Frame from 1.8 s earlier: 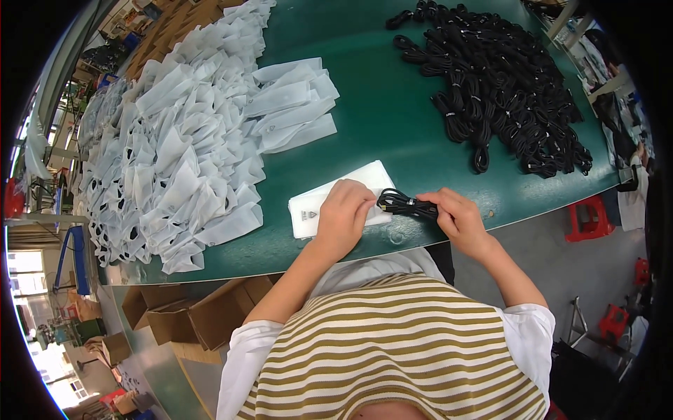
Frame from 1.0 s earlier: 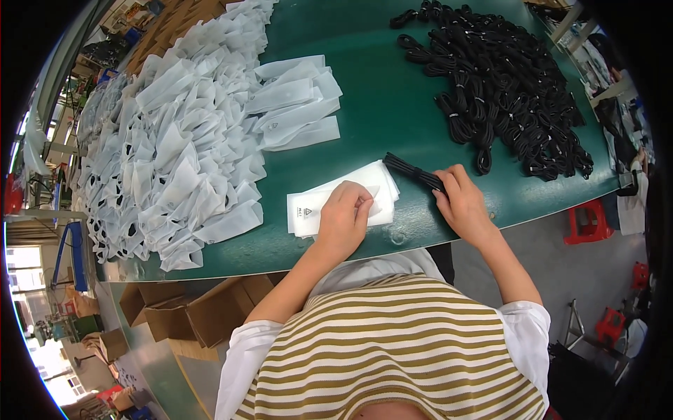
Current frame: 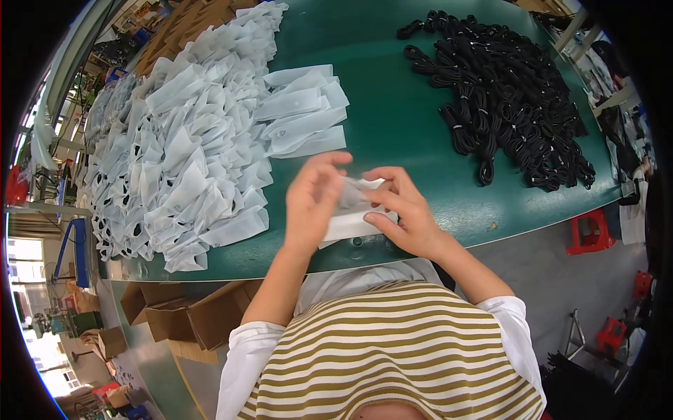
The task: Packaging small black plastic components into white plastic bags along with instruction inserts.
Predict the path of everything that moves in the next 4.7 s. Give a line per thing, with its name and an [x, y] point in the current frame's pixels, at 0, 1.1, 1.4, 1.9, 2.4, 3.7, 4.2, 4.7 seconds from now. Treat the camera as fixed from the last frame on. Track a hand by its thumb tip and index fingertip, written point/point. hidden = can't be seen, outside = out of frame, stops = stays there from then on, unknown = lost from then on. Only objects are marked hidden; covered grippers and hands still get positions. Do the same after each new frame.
translucent white plastic bag: [347, 195] [303, 160] stops
coiled black cable: [457, 130] [410, 202] [408, 214] [408, 206] [373, 189] hidden hidden hidden
translucent white plastic bag: hidden [338, 212] [340, 212] [347, 207] [362, 191] [296, 131] [296, 131] hidden
coiled black cable: hidden hidden hidden hidden hidden [415, 213] [401, 209] hidden
translucent white plastic bag: hidden hidden hidden hidden hidden [345, 213] [352, 211] [282, 120]
left hand: [345, 180]/[343, 177] [373, 207]/[371, 205] [380, 213]/[378, 211] [380, 208]/[375, 204] [371, 182]/[370, 183] [382, 209]/[380, 207] [382, 207]/[380, 205] [261, 104]/[261, 107]
right hand: [371, 214]/[362, 191] [420, 212]/[412, 193] [416, 220]/[405, 203] [407, 218]/[409, 204] [381, 213]/[380, 188] [423, 219]/[416, 201] [404, 216]/[399, 193] [468, 158]/[463, 133]

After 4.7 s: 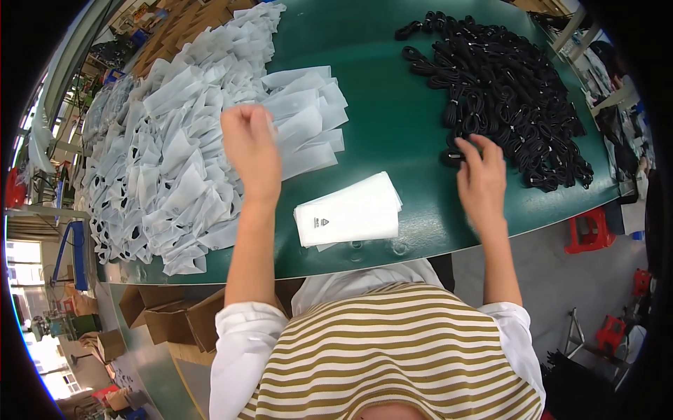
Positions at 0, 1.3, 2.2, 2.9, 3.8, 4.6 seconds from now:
translucent white plastic bag: [282, 124] [296, 135] hidden hidden hidden hidden
coiled black cable: [465, 159] [415, 228] [318, 159] hidden hidden hidden
translucent white plastic bag: [347, 216] [361, 214] [313, 158] [288, 119] stops
coiled black cable: hidden hidden hidden [442, 163] [418, 218] [371, 202]
left hand: [261, 107]/[261, 111] [396, 227]/[396, 225] [277, 131]/[287, 135] [390, 219]/[389, 212] [381, 217]/[380, 215] [376, 200]/[369, 194]
right hand: [470, 162]/[464, 137] [429, 218]/[421, 211] [429, 143]/[430, 117] [449, 180]/[449, 164] [434, 229]/[429, 207] [391, 214]/[391, 198]

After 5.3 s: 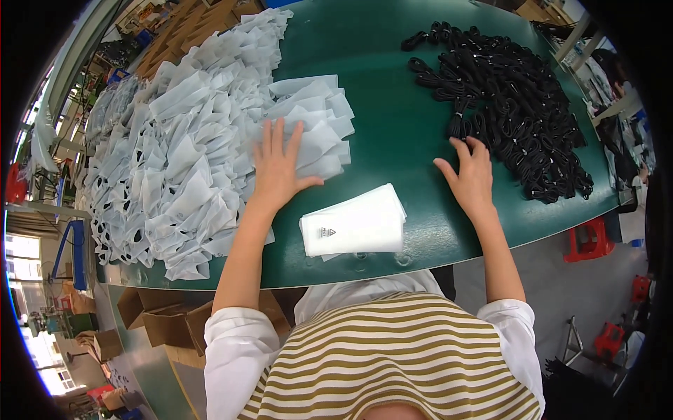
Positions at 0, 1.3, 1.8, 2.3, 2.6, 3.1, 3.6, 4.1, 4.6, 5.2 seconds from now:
coiled black cable: [459, 126] [433, 229] [427, 232] [392, 223] [335, 235] hidden hidden hidden hidden hidden
translucent white plastic bag: [352, 227] [352, 234] [348, 233] [355, 222] [362, 210] [304, 168] [317, 167] stops
left hand: [317, 173]/[299, 121] [395, 229]/[393, 227] [390, 235]/[390, 231] [386, 231]/[384, 229] [351, 220]/[343, 212] [279, 199]/[254, 154] [276, 174]/[232, 129] [267, 167]/[222, 125] [270, 172]/[227, 130] [300, 150]/[269, 96]
right hand: [452, 154]/[458, 142] [439, 241]/[438, 220] [431, 244]/[427, 225] [406, 235]/[406, 217] [357, 237]/[356, 229] [323, 101]/[331, 91] [267, 80]/[280, 67] [258, 101]/[260, 96] [241, 110]/[248, 105] [264, 91]/[279, 84]

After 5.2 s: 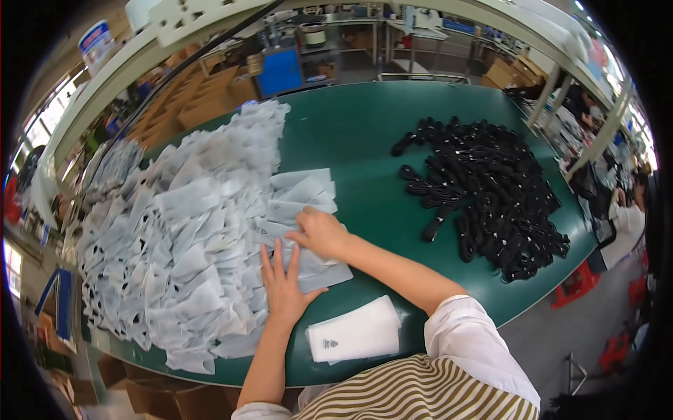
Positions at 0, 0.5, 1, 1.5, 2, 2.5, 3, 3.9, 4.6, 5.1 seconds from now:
coiled black cable: hidden hidden hidden hidden [429, 241] [439, 323] [432, 360] [412, 360] [394, 354] hidden
translucent white plastic bag: [353, 333] [353, 333] [353, 333] [353, 333] [353, 333] [347, 334] [348, 339] [359, 330] [369, 313] [308, 245]
left hand: [321, 292]/[296, 246] [356, 264]/[332, 219] [349, 259]/[330, 218] [309, 252]/[316, 219] [320, 238]/[321, 215] [410, 355]/[409, 349] [406, 358]/[405, 357] [406, 356]/[403, 355] [396, 352]/[390, 337] [332, 289]/[321, 262]
right hand: [288, 237]/[300, 228] [421, 122]/[430, 109] [414, 145]/[419, 134] [416, 212]/[419, 195] [433, 251]/[432, 234] [441, 332]/[442, 317] [435, 366]/[436, 354] [415, 368]/[416, 359] [422, 335]/[413, 328] [351, 280]/[349, 269]

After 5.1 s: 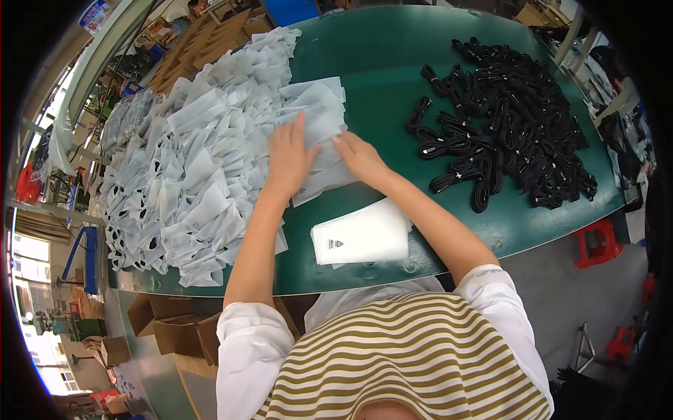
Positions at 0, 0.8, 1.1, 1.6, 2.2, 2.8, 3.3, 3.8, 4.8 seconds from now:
coiled black cable: [453, 177] [434, 200] [428, 230] [414, 239] [342, 182] hidden hidden hidden hidden
translucent white plastic bag: [360, 237] [358, 236] [360, 239] [373, 237] [337, 181] hidden hidden hidden hidden
coiled black cable: [482, 189] [482, 189] [482, 189] [482, 189] [482, 189] [477, 192] [440, 221] [440, 229] [429, 239]
left hand: [314, 150]/[301, 121] [399, 244]/[398, 238] [394, 234]/[394, 233] [407, 238]/[406, 235] [309, 160]/[316, 158] [398, 226]/[398, 217] [407, 234]/[404, 231] stops
right hand: [334, 140]/[336, 136] [430, 211]/[434, 192] [430, 239]/[430, 221] [420, 244]/[423, 231] [429, 209]/[431, 189] [480, 200]/[480, 190] [441, 231]/[442, 211] [440, 240]/[443, 220] [421, 245]/[419, 230]

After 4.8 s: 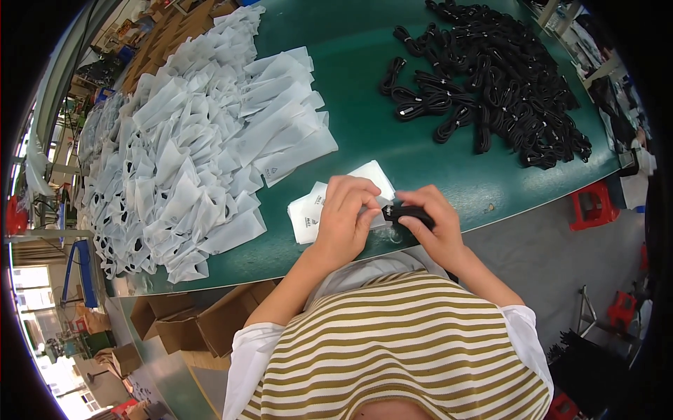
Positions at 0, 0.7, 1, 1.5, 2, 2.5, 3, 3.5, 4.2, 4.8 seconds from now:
coiled black cable: [405, 214] [340, 159] hidden hidden hidden hidden hidden hidden hidden hidden
translucent white plastic bag: [342, 207] [340, 159] [254, 104] hidden hidden hidden hidden hidden hidden hidden
coiled black cable: hidden hidden [424, 103] [407, 147] [417, 199] [420, 207] [406, 215] [247, 137] hidden hidden
translucent white plastic bag: hidden hidden [328, 214] [331, 210] [333, 215] [337, 216] [346, 211] [251, 138] [264, 113] [264, 113]
coiled black cable: hidden hidden hidden [421, 117] [421, 117] [421, 117] [421, 117] [421, 117] [411, 160] [411, 221]
left hand: [377, 208]/[371, 205] [330, 180]/[332, 158] [253, 103]/[247, 85] [376, 213]/[370, 205] [375, 212]/[373, 209] [376, 213]/[374, 212] [385, 219]/[382, 215] [212, 117]/[225, 112] [375, 208]/[371, 203] [377, 214]/[376, 211]
right hand: [400, 219]/[395, 202] [396, 158]/[388, 142] [434, 117]/[427, 94] [421, 158]/[421, 142] [430, 210]/[427, 188] [435, 219]/[432, 196] [416, 221]/[408, 201] [418, 156]/[420, 133] [424, 171]/[420, 155] [420, 225]/[411, 208]

